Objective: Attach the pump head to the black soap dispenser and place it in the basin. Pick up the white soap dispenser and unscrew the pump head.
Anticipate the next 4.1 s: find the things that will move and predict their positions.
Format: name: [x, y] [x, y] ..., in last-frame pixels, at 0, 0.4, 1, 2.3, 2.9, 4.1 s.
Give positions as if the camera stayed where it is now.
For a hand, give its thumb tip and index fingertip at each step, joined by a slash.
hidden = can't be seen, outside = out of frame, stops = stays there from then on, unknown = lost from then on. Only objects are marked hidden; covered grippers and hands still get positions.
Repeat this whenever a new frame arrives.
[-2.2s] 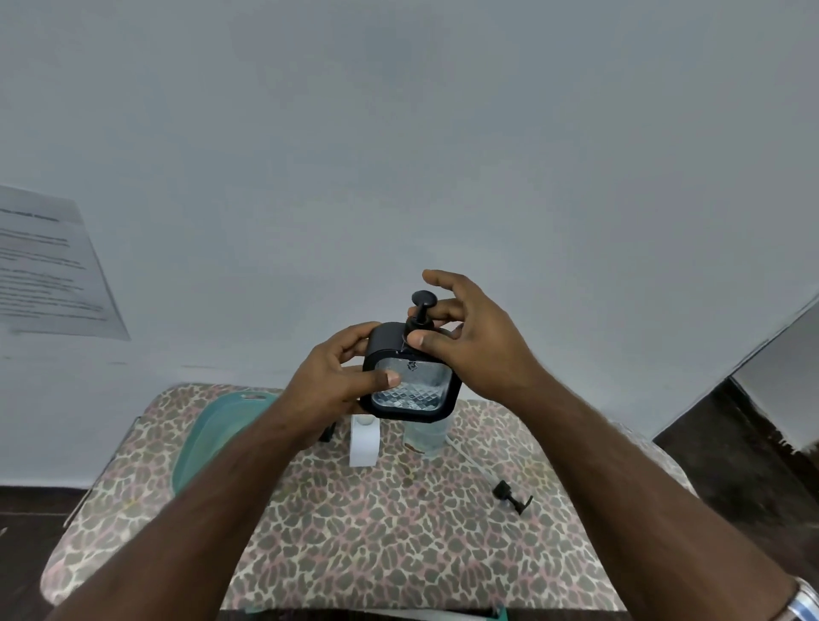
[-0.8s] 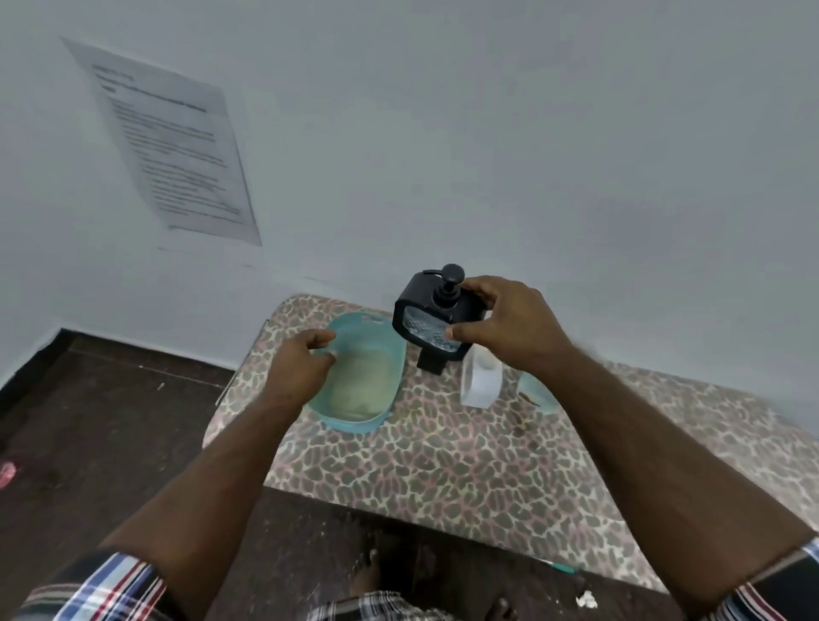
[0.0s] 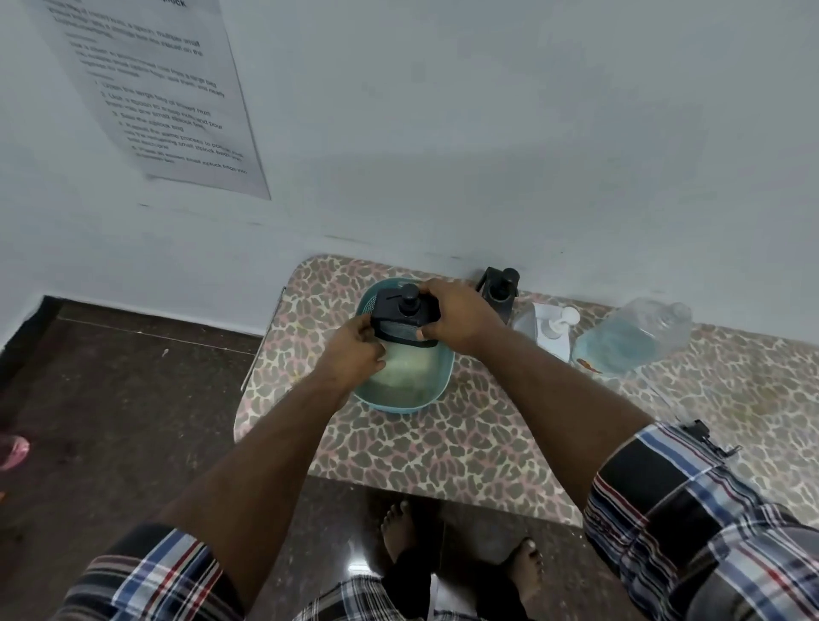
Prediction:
black soap dispenser: [404, 318] [404, 315] [411, 314] [424, 317] stops
white soap dispenser: [546, 333] [546, 333] [546, 333] [627, 337] [671, 320] [627, 303]
white pump head: [562, 320] [562, 320] [562, 320] [729, 273] outside outside
left hand: [379, 354]/[385, 322] [383, 355]/[385, 318] [414, 357]/[417, 346] [680, 381]/[652, 315] [716, 342]/[715, 276] [665, 332]/[659, 265]
right hand: [421, 336]/[420, 297] [416, 331]/[423, 302] [448, 336]/[438, 309] [690, 305]/[704, 256] [811, 270]/outside outside

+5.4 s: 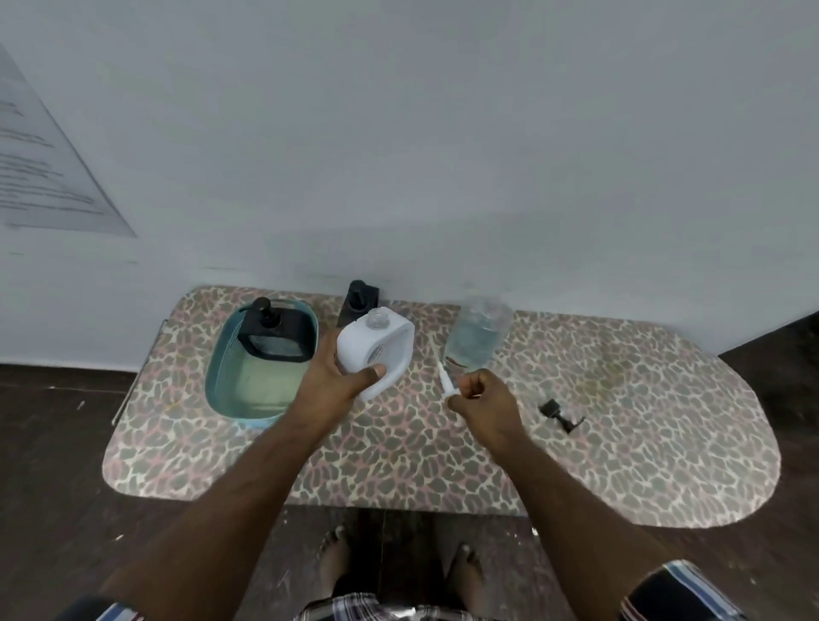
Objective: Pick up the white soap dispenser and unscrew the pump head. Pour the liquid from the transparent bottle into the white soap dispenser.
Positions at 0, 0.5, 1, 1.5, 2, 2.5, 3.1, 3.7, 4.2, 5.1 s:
white soap dispenser: [376, 350] [371, 371] [388, 358] [395, 354] [424, 313] [458, 265] [468, 251] [471, 249] [480, 248] [478, 241]
white pump head: [449, 387] [398, 425] stops
transparent bottle: [477, 333] [477, 333] [477, 333] [479, 318] [520, 217] [571, 143] [588, 112] [596, 108] [604, 104] [612, 90]
left hand: [387, 366]/[362, 328] [375, 392]/[355, 354] [388, 380]/[372, 340] [386, 375]/[379, 333] [403, 329]/[401, 272] [425, 284]/[421, 201] [419, 273]/[427, 172] [420, 271]/[429, 180] [432, 269]/[439, 173] [430, 262]/[434, 168]
right hand: [449, 404]/[466, 401] [425, 401]/[430, 399] [468, 350]/[521, 326] [453, 328]/[491, 297] [499, 261]/[537, 185] [545, 194]/[608, 68] [564, 144]/[629, 16] [585, 125]/outside [603, 105]/outside [607, 91]/outside

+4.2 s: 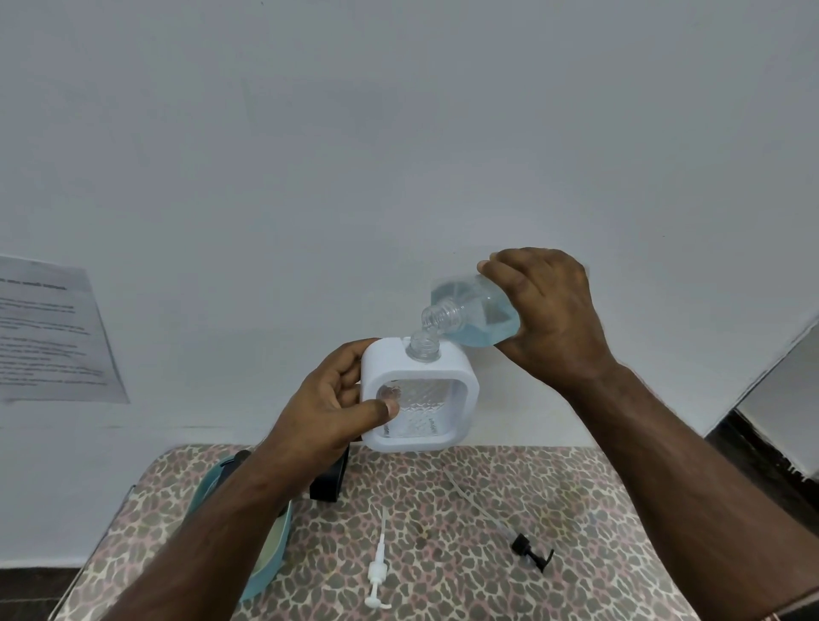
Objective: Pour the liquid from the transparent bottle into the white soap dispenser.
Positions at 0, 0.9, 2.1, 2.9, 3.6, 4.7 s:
right hand: [481, 308]/[489, 262] [482, 301]/[489, 257] [482, 297]/[490, 255] [479, 294]/[488, 252] [481, 290]/[490, 250] [484, 285]/[489, 247]

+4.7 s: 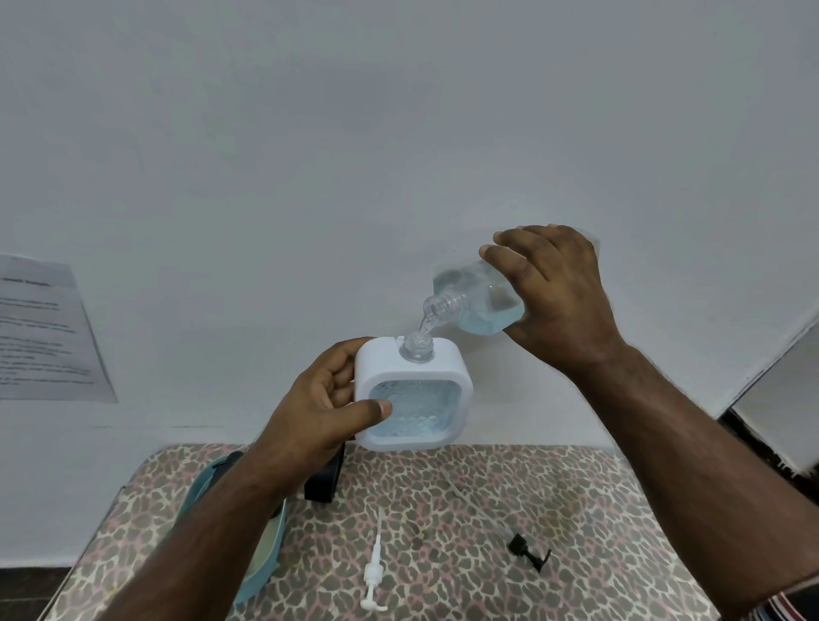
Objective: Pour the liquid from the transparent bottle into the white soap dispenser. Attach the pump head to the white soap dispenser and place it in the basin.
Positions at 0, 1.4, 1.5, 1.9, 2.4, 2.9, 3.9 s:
white soap dispenser: [413, 393] [412, 392] [412, 393] [411, 392] [413, 392] [389, 421] [316, 489]
transparent bottle: [486, 293] [483, 293] [483, 293] [484, 293] [471, 300] [465, 359] [424, 480]
left hand: [384, 411]/[382, 348] [383, 410]/[381, 348] [382, 409]/[380, 348] [383, 410]/[381, 348] [388, 412]/[384, 349] [360, 446]/[366, 391] [292, 522]/[301, 467]
right hand: [485, 284]/[492, 246] [483, 285]/[490, 245] [482, 285]/[489, 244] [482, 284]/[488, 246] [468, 307]/[479, 253] [436, 375]/[474, 325] [435, 504]/[458, 484]

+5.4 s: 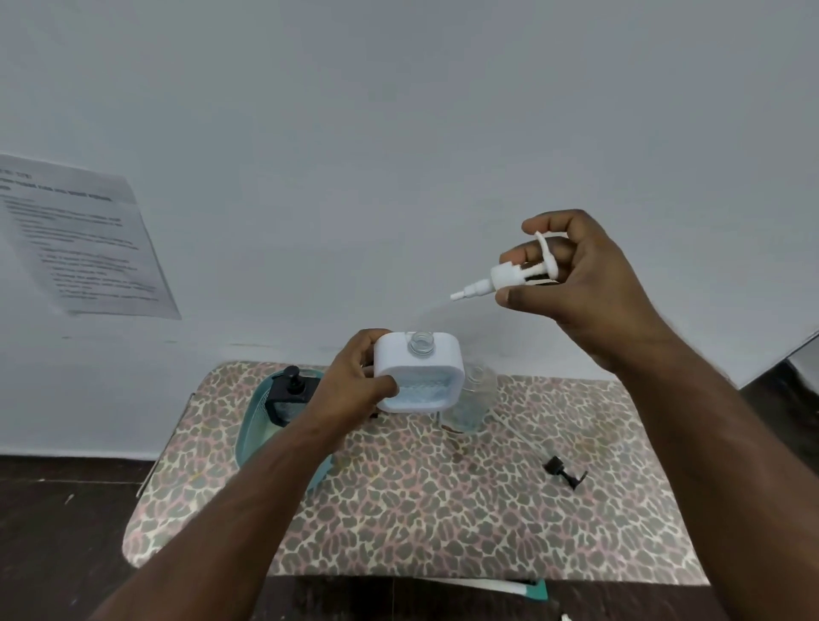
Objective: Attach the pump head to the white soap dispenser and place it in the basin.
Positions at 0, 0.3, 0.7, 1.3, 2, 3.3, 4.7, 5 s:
white soap dispenser: [418, 373] [421, 368] [424, 365] [427, 366] [427, 362] [427, 364] [413, 365] [402, 369]
white pump head: [507, 275] [502, 263] [455, 290] [437, 310] [434, 311] [435, 309] [418, 321] [404, 324]
left hand: [394, 392]/[400, 342] [398, 389]/[404, 338] [400, 385]/[407, 334] [403, 378]/[408, 325] [403, 375]/[406, 321] [402, 376]/[409, 322] [390, 381]/[395, 327] [379, 385]/[383, 330]
right hand: [501, 298]/[527, 230] [499, 285]/[511, 226] [451, 317]/[450, 262] [418, 338]/[424, 268] [426, 341]/[439, 253] [423, 335]/[437, 255] [428, 309]/[422, 269] [402, 310]/[405, 284]

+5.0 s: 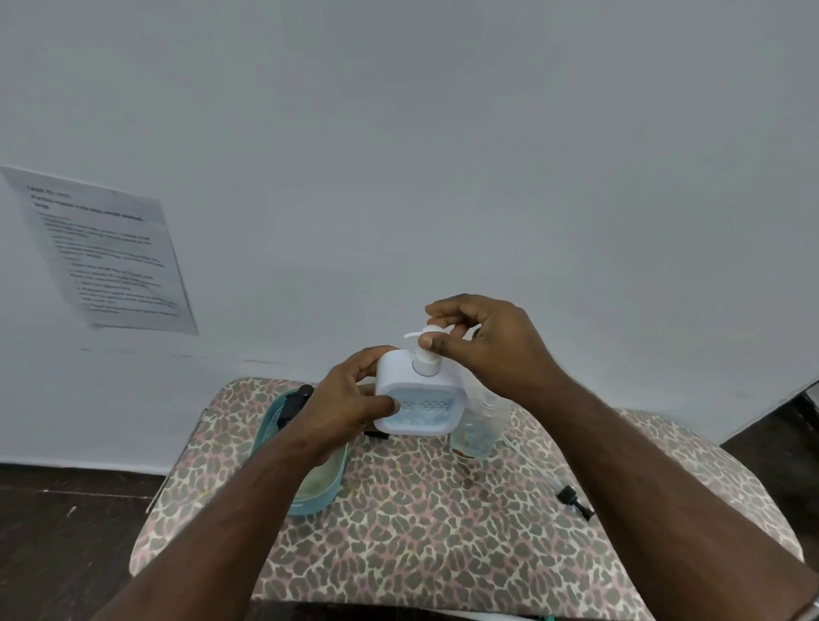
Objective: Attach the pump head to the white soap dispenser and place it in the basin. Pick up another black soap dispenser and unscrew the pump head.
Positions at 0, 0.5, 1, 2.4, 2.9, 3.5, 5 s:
white soap dispenser: [420, 393] [343, 402] [278, 415] [285, 436] [295, 434] stops
white pump head: [427, 351] [357, 369] [295, 399] [293, 424] stops
black soap dispenser: [376, 434] [376, 434] [376, 434] [376, 434] [361, 392] [404, 392] [464, 397]
left hand: [397, 409]/[402, 353] [329, 418]/[343, 363] [248, 428]/[263, 415] [272, 450]/[275, 448] [305, 453]/[305, 460] [412, 441]/[410, 387] [438, 400]/[437, 360]
right hand: [424, 336]/[426, 310] [369, 413]/[365, 365] [310, 434]/[313, 390] [322, 439]/[325, 427] [368, 408]/[395, 400] [395, 409]/[411, 378] [462, 350]/[457, 292]

